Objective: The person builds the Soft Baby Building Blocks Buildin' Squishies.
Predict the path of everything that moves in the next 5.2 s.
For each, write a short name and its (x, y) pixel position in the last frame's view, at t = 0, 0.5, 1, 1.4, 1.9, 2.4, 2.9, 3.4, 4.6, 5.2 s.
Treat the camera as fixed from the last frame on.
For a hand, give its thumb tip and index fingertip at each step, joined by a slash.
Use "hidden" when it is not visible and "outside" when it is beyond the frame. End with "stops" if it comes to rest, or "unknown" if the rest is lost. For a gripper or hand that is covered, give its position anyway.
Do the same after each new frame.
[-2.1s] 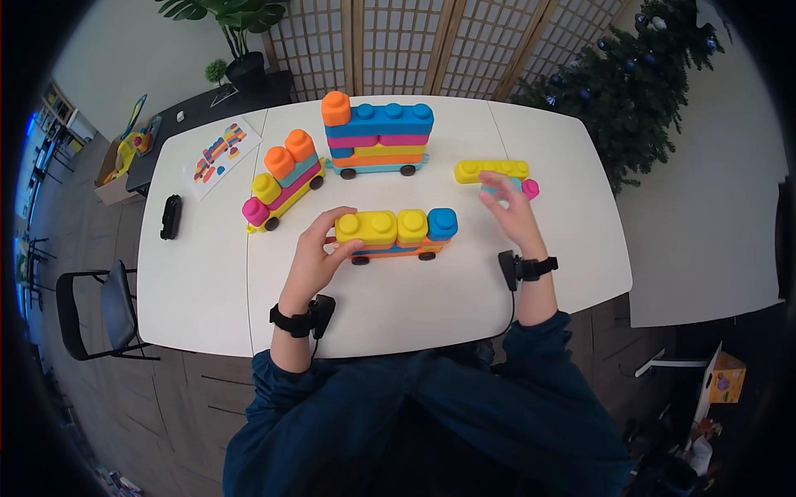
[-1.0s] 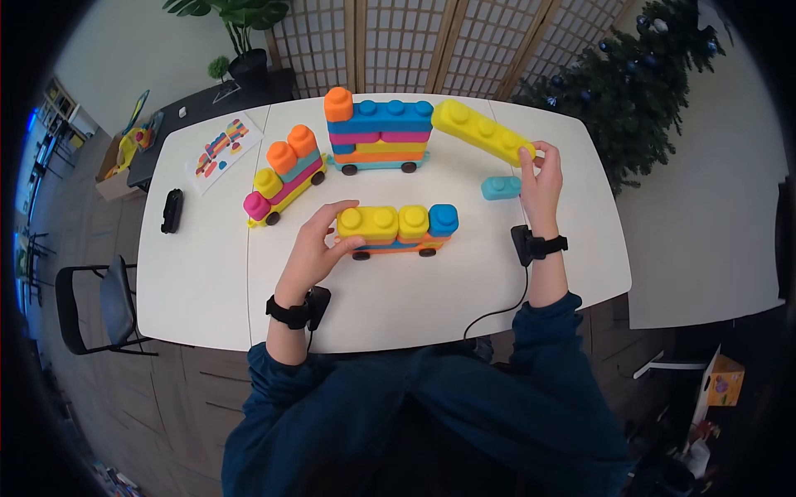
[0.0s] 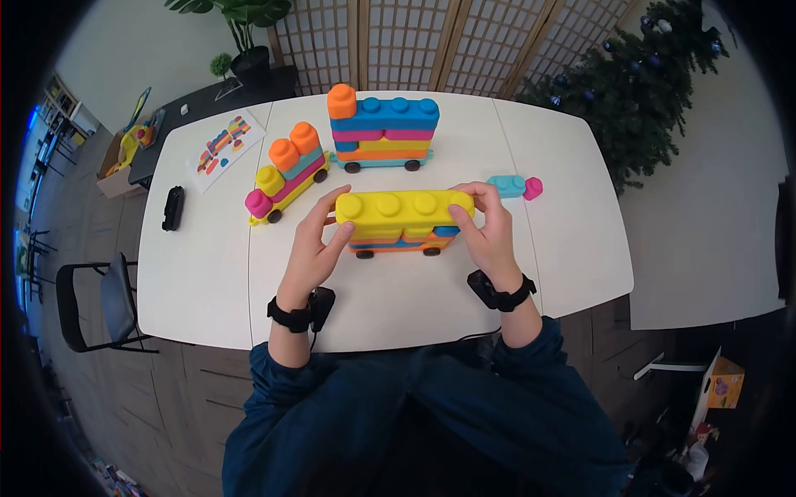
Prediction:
light blue two-stud block: (505, 186) (505, 186) (505, 186) (505, 186) (505, 186) (505, 186) (505, 186) (502, 187) (410, 200) (411, 199)
right hand: (449, 202)/(461, 188) (445, 207)/(456, 190) (443, 205)/(453, 188) (446, 205)/(455, 189) (447, 205)/(456, 188) (447, 205)/(457, 187) (447, 206)/(456, 187) (501, 189)/(505, 165) (414, 216)/(409, 183) (521, 177)/(539, 161)

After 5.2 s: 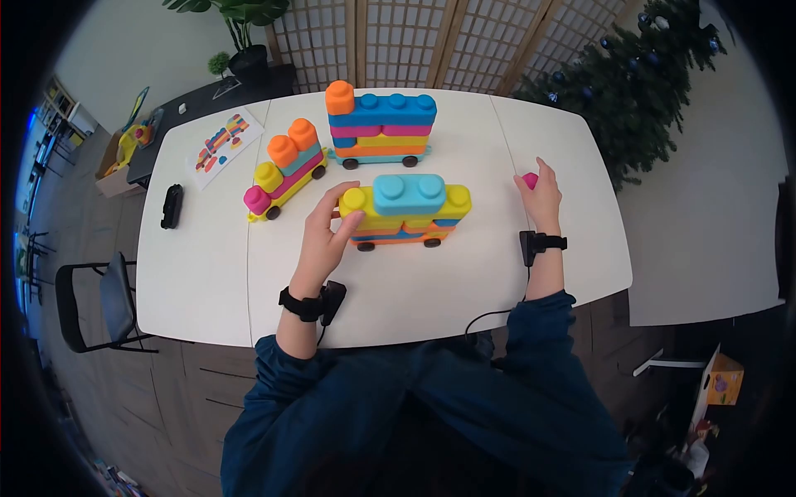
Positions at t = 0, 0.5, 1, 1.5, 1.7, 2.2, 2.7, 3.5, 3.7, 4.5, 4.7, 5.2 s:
long yellow four-stud block: (405, 212) (406, 212) (406, 213) (405, 214) (405, 216) (464, 190) (496, 167) (495, 159) stops
light blue two-stud block: (409, 194) (409, 194) (409, 194) (409, 194) (409, 194) (475, 169) (508, 147) (506, 141) stops
small pink one-stud block: (530, 181) (528, 173) (462, 191) (461, 191) (461, 193) (521, 187) (542, 173) (538, 169) stops
block train wagon with orange wheeled base: (402, 230) (402, 229) (403, 229) (401, 229) (403, 229) (453, 203) (488, 185) (482, 176) stops
left hand: (363, 208)/(357, 182) (363, 209)/(356, 182) (363, 208)/(356, 182) (361, 208)/(357, 182) (362, 218)/(341, 178) (416, 189)/(410, 147) (460, 154)/(460, 116) (284, 172)/(267, 143) (271, 179)/(264, 144) (266, 176)/(248, 148) (196, 226)/(195, 220) (159, 276)/(179, 291)
right hand: (518, 172)/(536, 156) (521, 172)/(532, 157) (463, 205)/(457, 170) (451, 211)/(451, 169) (443, 226)/(442, 183) (473, 226)/(475, 192) (499, 210)/(506, 193) (496, 203)/(504, 190) (495, 202)/(504, 190) (496, 208)/(518, 182) (550, 211)/(562, 202) (636, 255)/(620, 259)

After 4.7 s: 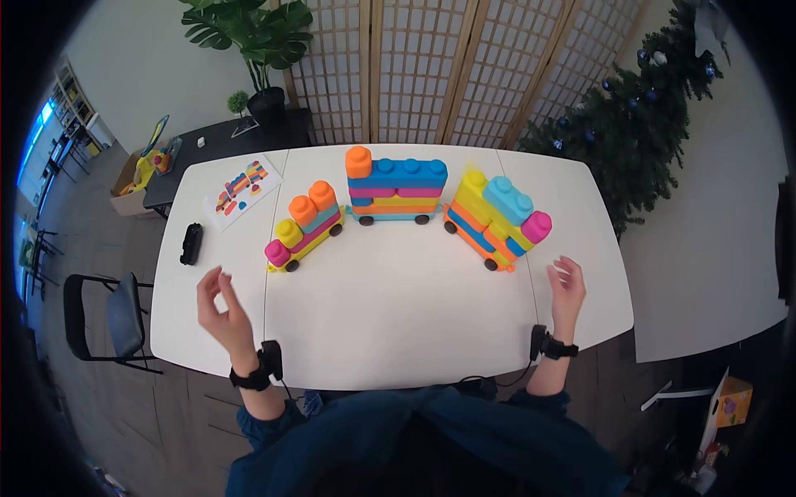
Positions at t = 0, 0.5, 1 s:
left hand: (220, 272)/(219, 266) (182, 312)/(199, 327) (114, 347)/(142, 355)
right hand: (550, 265)/(561, 255) (631, 302)/(616, 307) (675, 352)/(659, 345)

